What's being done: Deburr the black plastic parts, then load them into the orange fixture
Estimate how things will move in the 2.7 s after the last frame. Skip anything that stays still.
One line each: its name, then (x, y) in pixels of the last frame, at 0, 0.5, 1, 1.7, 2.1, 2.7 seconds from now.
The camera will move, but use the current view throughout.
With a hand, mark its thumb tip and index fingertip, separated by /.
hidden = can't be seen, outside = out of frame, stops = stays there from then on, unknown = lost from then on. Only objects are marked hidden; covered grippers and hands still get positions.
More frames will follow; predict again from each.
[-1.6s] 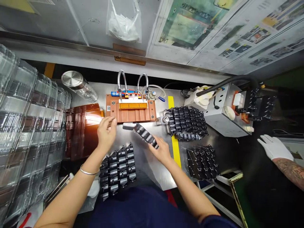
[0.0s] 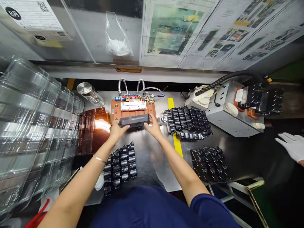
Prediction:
long black plastic part: (134, 120) (127, 144) (123, 154) outside outside outside
left hand: (128, 125)/(120, 120) (115, 167)/(119, 166) (103, 186)/(110, 185) outside outside outside
right hand: (145, 123)/(146, 113) (144, 146)/(140, 140) (114, 211)/(104, 203) (83, 186)/(78, 182) (37, 221)/(41, 212) outside

